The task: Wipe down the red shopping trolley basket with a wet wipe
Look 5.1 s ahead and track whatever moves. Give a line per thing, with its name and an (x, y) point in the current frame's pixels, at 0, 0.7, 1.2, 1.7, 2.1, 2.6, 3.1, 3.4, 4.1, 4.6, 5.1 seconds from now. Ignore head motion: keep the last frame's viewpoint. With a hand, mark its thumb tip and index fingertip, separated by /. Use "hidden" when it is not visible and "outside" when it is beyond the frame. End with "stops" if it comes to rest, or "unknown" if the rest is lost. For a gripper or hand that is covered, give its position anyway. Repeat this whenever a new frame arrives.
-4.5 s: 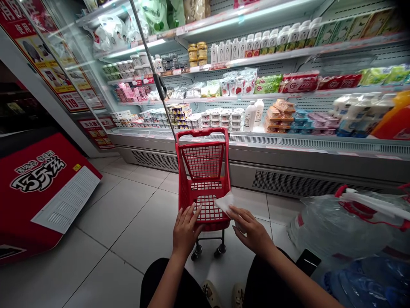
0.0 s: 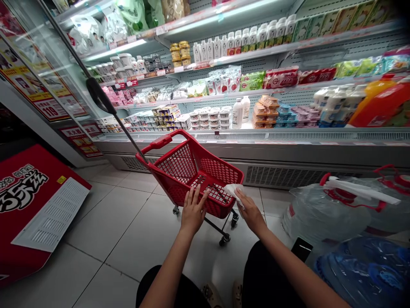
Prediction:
red shopping trolley: (193, 175) (199, 177) (202, 179) (205, 180) (207, 179) (213, 178) (215, 176) (213, 175) (214, 177) (213, 179) (210, 182)
white wet wipe: (233, 190) (242, 194) (252, 198) (221, 193) (250, 190) (214, 184) (208, 180) (200, 182) (218, 185) (200, 186) (242, 186)
left hand: (205, 207)/(208, 190) (206, 203)/(209, 187) (200, 205)/(206, 184) (207, 209)/(213, 189) (195, 203)/(199, 183) (199, 201)/(205, 179) (194, 195)/(197, 177) (189, 196)/(194, 176) (192, 199)/(196, 179) (186, 198)/(191, 178) (185, 197)/(189, 179)
right hand: (238, 204)/(233, 191) (248, 207)/(242, 194) (250, 203)/(243, 196) (225, 201)/(216, 188) (249, 207)/(245, 192) (217, 196)/(212, 182) (200, 194)/(198, 178) (207, 200)/(200, 187) (229, 199)/(215, 190) (215, 197)/(201, 192) (251, 203)/(240, 194)

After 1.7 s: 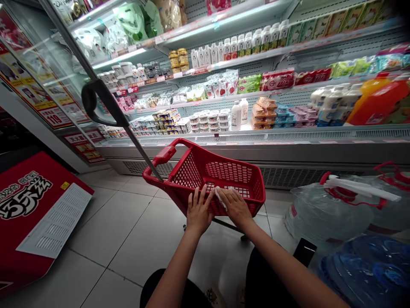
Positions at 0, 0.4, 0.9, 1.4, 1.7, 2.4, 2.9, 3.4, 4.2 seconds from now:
red shopping trolley: (206, 182) (208, 181) (214, 180) (215, 177) (213, 177) (214, 179) (213, 180) (211, 183) (206, 182)
white wet wipe: (222, 194) (251, 190) (214, 185) (208, 182) (201, 184) (219, 186) (201, 188) (243, 187) (248, 189)
left hand: (209, 211)/(214, 190) (196, 205)/(200, 185) (200, 203)/(206, 181) (195, 197)/(198, 179) (191, 198)/(195, 178) (194, 201)/(197, 181) (187, 200)/(192, 180) (187, 199)/(190, 182) (193, 200)/(198, 183)
right hand: (226, 202)/(217, 190) (250, 207)/(246, 193) (219, 198)/(213, 184) (201, 195)/(199, 180) (209, 201)/(201, 189) (230, 200)/(216, 192) (216, 199)/(202, 194) (252, 204)/(241, 194) (254, 202)/(248, 190)

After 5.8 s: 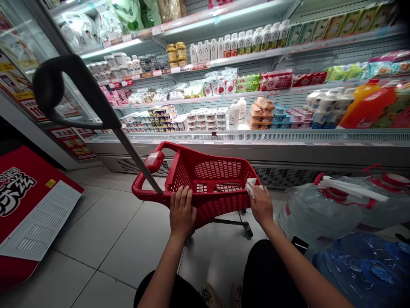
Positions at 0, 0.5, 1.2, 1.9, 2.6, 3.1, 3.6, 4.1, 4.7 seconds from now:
red shopping trolley: (199, 184) (199, 185) (194, 181) (187, 185) (184, 183) (189, 185) (187, 189) (184, 192) (183, 192)
white wet wipe: (251, 186) (218, 193) (224, 194) (225, 199) (229, 190) (208, 215) (210, 203) (201, 211) (194, 193)
left hand: (190, 205)/(193, 189) (183, 206)/(188, 191) (199, 209)/(205, 190) (200, 212)/(190, 196) (198, 211)/(191, 194) (185, 214)/(183, 196) (181, 225)/(184, 205) (165, 228)/(168, 208) (169, 228)/(156, 213)
right hand: (249, 195)/(245, 184) (225, 203)/(214, 191) (233, 204)/(221, 194) (237, 210)/(223, 202) (240, 202)/(225, 194) (220, 230)/(205, 223) (223, 208)/(210, 209) (211, 220)/(200, 221) (204, 203)/(191, 201)

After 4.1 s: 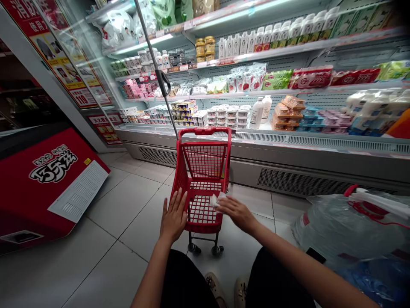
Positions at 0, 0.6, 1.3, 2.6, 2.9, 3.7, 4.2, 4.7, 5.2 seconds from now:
red shopping trolley: (202, 181) (200, 181) (206, 182) (208, 186) (207, 186) (206, 186) (207, 183) (211, 179) (211, 178)
white wet wipe: (217, 201) (211, 184) (226, 178) (250, 165) (234, 178) (242, 167) (233, 172) (212, 192) (237, 164)
left hand: (182, 210)/(186, 193) (185, 211)/(175, 196) (198, 211)/(191, 195) (222, 206)/(224, 188) (223, 207)/(224, 189) (224, 207)/(222, 188) (221, 205)/(217, 187) (207, 210)/(198, 192) (210, 207)/(200, 192)
right hand: (225, 211)/(214, 210) (220, 195)/(208, 190) (236, 190)/(223, 183) (260, 179)/(246, 169) (248, 190)/(233, 182) (253, 182)/(239, 174) (242, 185)/(229, 178) (224, 205)/(211, 199) (242, 178)/(232, 169)

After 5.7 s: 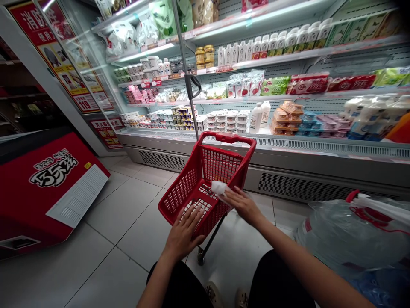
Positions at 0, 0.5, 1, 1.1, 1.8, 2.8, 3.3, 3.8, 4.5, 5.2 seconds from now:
red shopping trolley: (206, 187) (208, 183) (210, 182) (210, 180) (211, 176) (207, 178) (209, 177) (211, 174) (217, 175) (214, 175)
white wet wipe: (219, 188) (218, 186) (222, 198) (227, 192) (217, 204) (249, 193) (227, 209) (256, 194) (248, 191) (264, 195)
left hand: (204, 234)/(203, 210) (209, 225)/(205, 204) (203, 223)/(203, 204) (197, 219)/(198, 202) (209, 222)/(211, 203) (214, 224)/(217, 208) (219, 220)/(218, 203) (220, 205)/(220, 188) (234, 204)/(241, 186) (213, 189)/(218, 177)
right hand: (234, 202)/(219, 197) (227, 200)/(217, 193) (235, 212)/(220, 205) (239, 205)/(224, 197) (227, 222)/(214, 210) (260, 216)/(249, 201) (238, 229)/(223, 216) (260, 214)/(253, 198) (251, 213)/(244, 199) (264, 210)/(261, 194)

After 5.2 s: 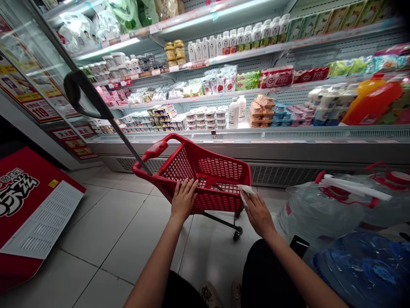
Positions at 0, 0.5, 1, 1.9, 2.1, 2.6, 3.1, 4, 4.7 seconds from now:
red shopping trolley: (195, 178) (196, 179) (196, 184) (195, 184) (195, 182) (195, 184) (194, 184) stops
white wet wipe: (245, 192) (223, 191) (247, 185) (225, 185) (198, 187) (190, 185) (193, 185) (213, 182) (223, 182)
left hand: (196, 193)/(199, 179) (201, 193)/(203, 182) (185, 197)/(188, 185) (166, 199)/(161, 184) (165, 200)/(160, 184) (166, 203)/(164, 187) (167, 206)/(171, 188) (169, 208)/(170, 188) (179, 210)/(188, 191)
right hand: (247, 206)/(242, 191) (228, 205)/(221, 191) (244, 196)/(243, 183) (224, 197)/(220, 184) (198, 200)/(193, 187) (190, 195)/(182, 184) (195, 196)/(189, 185) (213, 191)/(207, 181) (225, 193)/(219, 182)

